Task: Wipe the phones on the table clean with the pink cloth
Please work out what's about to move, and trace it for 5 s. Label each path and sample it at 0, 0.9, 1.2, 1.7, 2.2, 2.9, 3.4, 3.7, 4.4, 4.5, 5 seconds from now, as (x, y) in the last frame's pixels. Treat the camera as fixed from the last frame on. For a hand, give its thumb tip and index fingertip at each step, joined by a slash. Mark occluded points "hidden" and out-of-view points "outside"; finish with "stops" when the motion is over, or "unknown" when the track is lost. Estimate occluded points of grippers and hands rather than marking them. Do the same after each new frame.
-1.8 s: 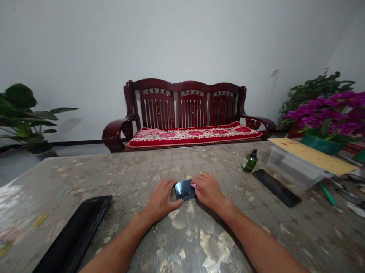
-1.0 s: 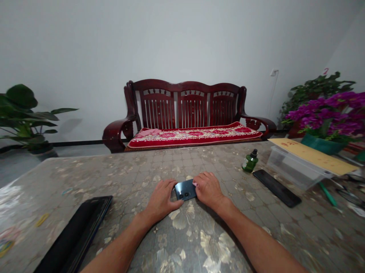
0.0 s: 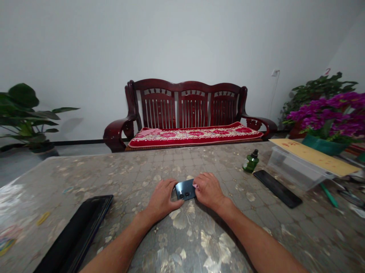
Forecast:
dark blue smartphone: (192, 188) (192, 187) (192, 187) (192, 188) (192, 188) (193, 187) (194, 185) (196, 185) (200, 186) stops
small pink cloth: (195, 185) (190, 194) (188, 196) (195, 191) (203, 183) (208, 178) (208, 175) (210, 172) (212, 168) (212, 168) (210, 172)
left hand: (180, 200)/(180, 185) (180, 200)/(181, 186) (180, 200)/(180, 186) (179, 200)/(180, 186) (180, 200)/(180, 185) (180, 200)/(182, 186) (181, 194)/(183, 187) (181, 187)/(182, 188) (191, 188)/(191, 179) (192, 198)/(192, 179) (191, 198)/(193, 185)
right hand: (197, 187)/(194, 188) (194, 195)/(190, 196) (191, 196)/(188, 198) (196, 193)/(194, 192) (205, 184)/(204, 185) (211, 179)/(207, 180) (208, 176)/(203, 174) (209, 172)/(206, 170) (213, 167)/(210, 165) (211, 168)/(208, 167) (209, 172)/(207, 171)

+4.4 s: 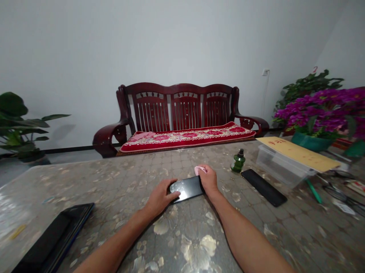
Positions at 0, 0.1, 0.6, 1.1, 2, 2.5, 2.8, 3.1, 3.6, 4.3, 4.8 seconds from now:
small pink cloth: (200, 170) (199, 170) (196, 174) (183, 189) (184, 186) (182, 186) (177, 190) (187, 182) (188, 182) (189, 182) (196, 180)
left hand: (177, 191)/(177, 182) (178, 201)/(178, 182) (176, 202)/(179, 188) (175, 200)/(175, 182) stops
right hand: (199, 169)/(197, 167) (198, 170)/(196, 168) (196, 174)/(193, 173) (186, 189)/(182, 190) (186, 187)/(183, 187) (183, 187)/(181, 188) (180, 189)/(177, 191) (189, 183)/(187, 185) (189, 184)/(188, 185) (192, 183)/(189, 183) (198, 180)/(196, 181)

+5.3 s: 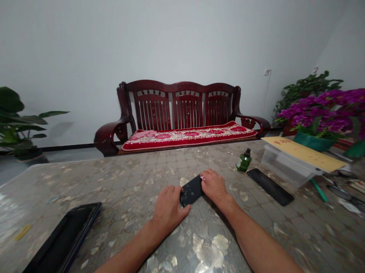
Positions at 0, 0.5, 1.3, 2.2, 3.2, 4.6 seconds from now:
dark blue smartphone: (192, 190) (198, 203) (196, 197) stops
small pink cloth: (202, 177) (194, 181) (192, 185) (195, 183) (198, 181) (193, 183)
left hand: (186, 206)/(184, 195) (198, 224)/(195, 206) (195, 216)/(197, 199) stops
right hand: (205, 179)/(201, 179) (196, 183)/(189, 182) (194, 185)/(187, 186) (198, 183)/(191, 184) (201, 181)/(195, 182) (195, 184)/(189, 185)

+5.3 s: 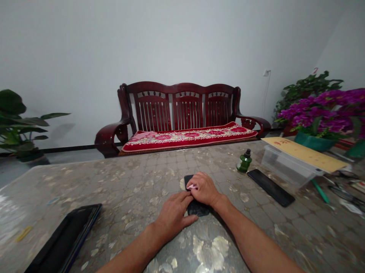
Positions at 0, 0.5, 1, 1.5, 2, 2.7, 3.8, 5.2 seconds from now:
small pink cloth: (192, 187) (196, 183) (197, 183) (198, 183) (198, 184) (197, 189) (195, 189) (201, 182)
right hand: (195, 188)/(188, 189) (198, 185)/(192, 186) (199, 185)/(194, 185) (200, 185)/(195, 185) (200, 185)/(195, 186) (198, 190)/(194, 192) (197, 191)/(193, 193) (203, 184)/(197, 185)

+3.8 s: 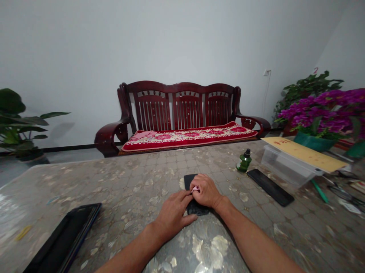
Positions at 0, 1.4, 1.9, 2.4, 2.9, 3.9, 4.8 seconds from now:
dark blue smartphone: (196, 196) hidden (196, 195) (196, 195) (194, 195) (181, 185) (185, 184)
small pink cloth: (195, 189) (201, 182) (200, 185) (205, 178) (204, 173) (191, 181) (194, 180)
right hand: (197, 191)/(192, 192) (202, 184)/(197, 184) (200, 187)/(197, 189) (206, 177)/(202, 178) (206, 174)/(202, 171) (194, 180)/(188, 182) (196, 179)/(192, 180)

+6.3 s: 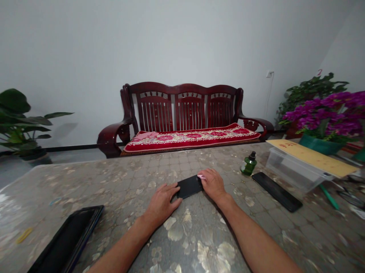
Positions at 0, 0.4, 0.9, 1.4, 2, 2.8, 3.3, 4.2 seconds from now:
small pink cloth: (201, 177) (207, 183) (204, 183) (201, 181) (200, 181) (193, 184) (190, 186) (192, 188)
right hand: (204, 177)/(199, 177) (211, 184)/(206, 184) (206, 184)/(201, 185) (203, 182)/(197, 183) (201, 181)/(197, 182) (196, 183)/(191, 184) (192, 184)/(188, 186) (192, 187)/(188, 188)

